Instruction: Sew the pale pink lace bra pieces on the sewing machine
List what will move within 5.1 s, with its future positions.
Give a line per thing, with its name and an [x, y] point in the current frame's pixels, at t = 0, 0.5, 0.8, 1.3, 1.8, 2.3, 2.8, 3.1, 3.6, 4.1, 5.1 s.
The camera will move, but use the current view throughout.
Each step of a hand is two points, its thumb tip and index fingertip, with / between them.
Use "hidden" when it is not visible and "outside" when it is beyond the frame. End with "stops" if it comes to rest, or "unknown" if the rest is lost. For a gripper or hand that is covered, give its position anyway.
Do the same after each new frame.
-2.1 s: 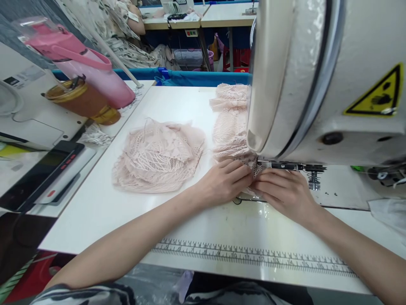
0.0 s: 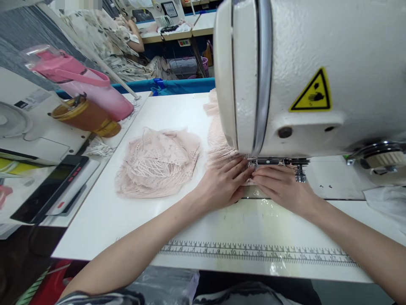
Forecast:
left hand: [242, 184]/[253, 170] [247, 185]/[255, 171] [247, 184]/[256, 170] [243, 182]/[249, 179] [239, 177]/[245, 175] [245, 182]/[248, 176] [243, 186]/[252, 173] [243, 186]/[253, 173] [242, 184]/[251, 170] [244, 184]/[253, 169] [245, 186]/[256, 177]
right hand: [261, 181]/[252, 184] [264, 178]/[258, 178] [269, 174]/[258, 175] [262, 176]/[257, 178] [259, 178]/[252, 183] [260, 180]/[253, 184] [257, 183]/[249, 186] [256, 182]/[251, 186] [256, 183]/[250, 185] [260, 179]/[252, 184] [261, 180]/[256, 178]

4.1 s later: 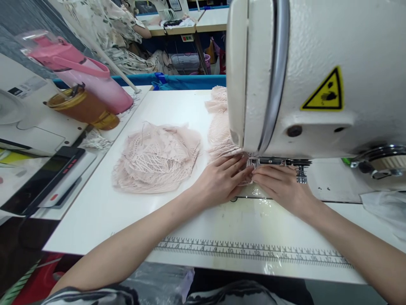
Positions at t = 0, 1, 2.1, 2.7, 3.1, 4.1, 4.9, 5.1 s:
pale pink lace bra piece: [157, 156] [157, 156] [157, 156] [157, 156] [157, 156] [160, 158] [250, 249] [250, 221]
left hand: [244, 183]/[253, 169] [245, 185]/[256, 176] [241, 179]/[249, 169] [245, 182]/[251, 171] [247, 179]/[250, 167] [168, 162]/[178, 147] [239, 232]/[249, 222] [252, 232]/[262, 223]
right hand: [260, 179]/[252, 183] [262, 180]/[256, 178] [257, 181]/[253, 171] [257, 182]/[253, 173] [257, 181]/[252, 167] [267, 175]/[265, 175] [269, 189]/[248, 192] [271, 187]/[258, 198]

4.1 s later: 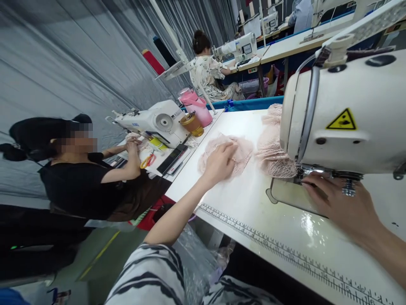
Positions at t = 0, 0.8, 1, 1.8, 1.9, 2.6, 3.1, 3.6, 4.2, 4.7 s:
pale pink lace bra piece: [227, 154] [283, 231] [286, 212] [289, 187] [289, 187] [287, 179] [286, 178] [286, 177] stops
left hand: [230, 158]/[238, 149] [275, 221]/[285, 216] [287, 226]/[299, 224] [286, 190]/[299, 182] [286, 191]/[299, 183] [291, 188]/[301, 178] [289, 184]/[300, 177] [288, 183]/[300, 177] [279, 213]/[280, 196] [274, 187]/[277, 195]
right hand: [311, 184]/[309, 183] [311, 197]/[289, 193] [314, 195]/[298, 202] [321, 185]/[304, 186] [319, 186]/[302, 185] [319, 184]/[306, 185] [315, 186]/[302, 185] [317, 188]/[302, 186] [318, 191]/[303, 191] [307, 199]/[303, 203]

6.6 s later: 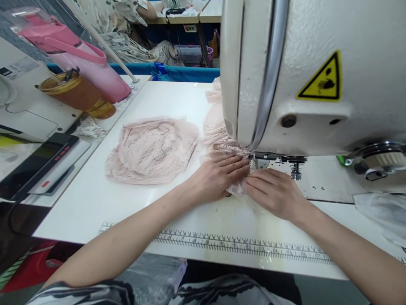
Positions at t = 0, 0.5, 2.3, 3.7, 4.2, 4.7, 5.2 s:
pale pink lace bra piece: [229, 159] [228, 158] [227, 152] [224, 146] [225, 144] stops
left hand: [235, 180]/[250, 168] [230, 180]/[249, 165] [234, 179]/[249, 170] [240, 179]/[245, 166] [240, 174]/[245, 164] [241, 174]/[242, 173] [237, 167]/[236, 171]
right hand: [252, 185]/[247, 187] [254, 181]/[247, 184] [257, 178]/[249, 179] [260, 171]/[257, 173] [258, 167]/[255, 169] [260, 172]/[251, 173] [260, 173]/[247, 175]

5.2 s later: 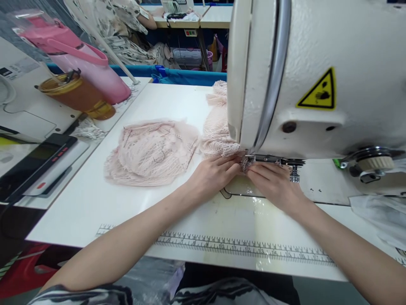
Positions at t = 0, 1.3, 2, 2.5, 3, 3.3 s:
pale pink lace bra piece: [223, 146] [224, 155] stops
left hand: [237, 169]/[236, 173] [241, 193]/[242, 190] [236, 196]/[249, 171] [235, 193]/[249, 171] [236, 193]/[249, 170] [240, 192]/[250, 169]
right hand: [259, 175]/[247, 177] [252, 196]/[245, 199] [246, 195]/[241, 198] [245, 196]/[241, 198] [248, 194]/[243, 197] [254, 191]/[246, 193]

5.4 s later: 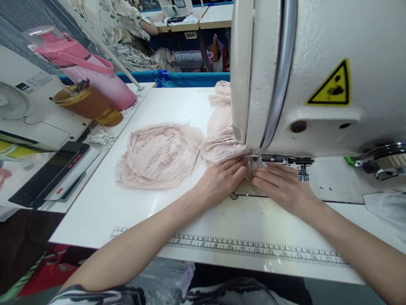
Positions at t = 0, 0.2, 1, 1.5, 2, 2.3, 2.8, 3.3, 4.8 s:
pale pink lace bra piece: [225, 149] [225, 148] [224, 146] [224, 144] [224, 145] [222, 145] [223, 144] [223, 143] [237, 142]
left hand: [243, 174]/[245, 171] [242, 174]/[247, 169] [241, 175]/[253, 166] [242, 173]/[254, 166] [245, 177]/[254, 166] [246, 177]/[252, 166] [247, 175]/[250, 164] [247, 175]/[251, 163] [201, 144]/[202, 140]

